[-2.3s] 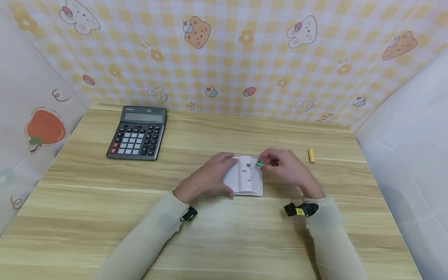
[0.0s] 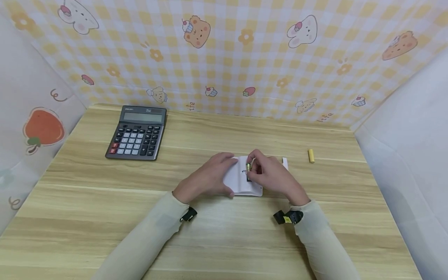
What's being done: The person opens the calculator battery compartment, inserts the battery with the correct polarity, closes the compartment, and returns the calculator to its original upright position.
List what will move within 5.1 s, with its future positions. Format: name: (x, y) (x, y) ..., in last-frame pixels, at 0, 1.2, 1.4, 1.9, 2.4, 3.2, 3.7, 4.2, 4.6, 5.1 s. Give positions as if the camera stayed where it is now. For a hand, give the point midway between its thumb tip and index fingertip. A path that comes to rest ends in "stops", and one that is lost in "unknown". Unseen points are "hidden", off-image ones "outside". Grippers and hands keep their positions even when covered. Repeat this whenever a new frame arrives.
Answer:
right hand: (247, 170) (247, 181) (246, 181) (246, 182) (246, 182) (271, 163) (279, 166) stops

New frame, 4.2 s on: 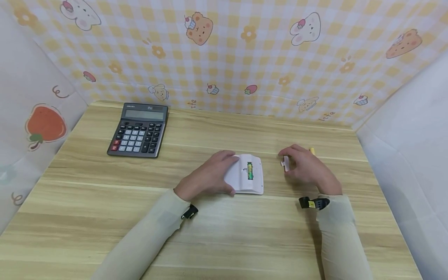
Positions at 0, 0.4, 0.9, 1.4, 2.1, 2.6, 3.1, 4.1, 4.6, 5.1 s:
pale pink battery cover: (286, 163) (286, 163) (282, 164) (278, 164) (264, 167) (258, 169) (254, 169) (250, 170) stops
right hand: (281, 166) (281, 165) (278, 167) (275, 167) (261, 171) (253, 173) (250, 175) stops

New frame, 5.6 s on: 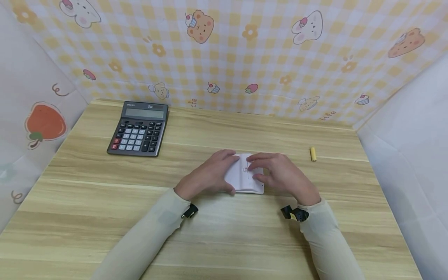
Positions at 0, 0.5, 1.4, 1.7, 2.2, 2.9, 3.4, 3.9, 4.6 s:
pale pink calculator: (244, 173) (244, 173) (244, 172) (244, 173) (245, 171) (247, 164) (250, 158) (253, 159) (249, 166)
right hand: (249, 176) (249, 176) (249, 174) (250, 177) (251, 173) (259, 163) (272, 152) (276, 150) (268, 155)

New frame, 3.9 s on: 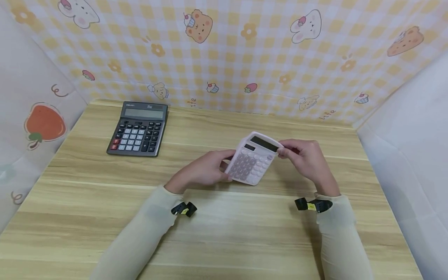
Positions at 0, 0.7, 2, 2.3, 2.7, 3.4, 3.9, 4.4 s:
pale pink calculator: (253, 159) (249, 165) (247, 168) (250, 168) (256, 163) (272, 151) (278, 145) (279, 145)
left hand: (234, 168) (224, 175) (224, 184) (230, 184) (235, 180) (251, 170) (260, 163) (261, 162)
right hand: (275, 149) (268, 154) (259, 158) (259, 168) (264, 170) (279, 158) (284, 149) (285, 146)

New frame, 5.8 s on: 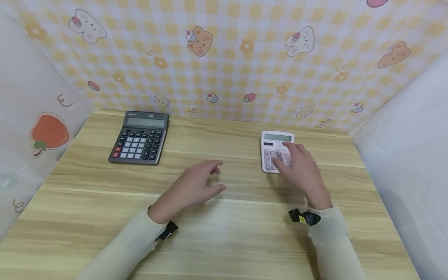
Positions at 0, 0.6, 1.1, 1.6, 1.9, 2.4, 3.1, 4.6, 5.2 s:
large black calculator: (139, 138) (139, 138) (142, 138) (145, 139) (149, 142) (175, 154) (208, 165) (223, 172) (223, 170)
left hand: (221, 174) (162, 141) (120, 133) unknown
right hand: (277, 152) (211, 153) (177, 148) (162, 148) (169, 148) (200, 154) (230, 166) (242, 145) (241, 145)

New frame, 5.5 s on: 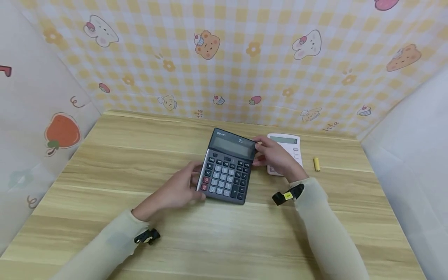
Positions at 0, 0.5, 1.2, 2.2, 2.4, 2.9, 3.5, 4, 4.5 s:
large black calculator: (227, 166) (222, 158) (219, 158) (220, 170) (219, 173) (219, 178) stops
left hand: (201, 180) (195, 171) (192, 172) (188, 179) (187, 181) (188, 184) stops
right hand: (251, 144) (250, 140) (252, 142) (249, 156) (248, 161) (247, 167) stops

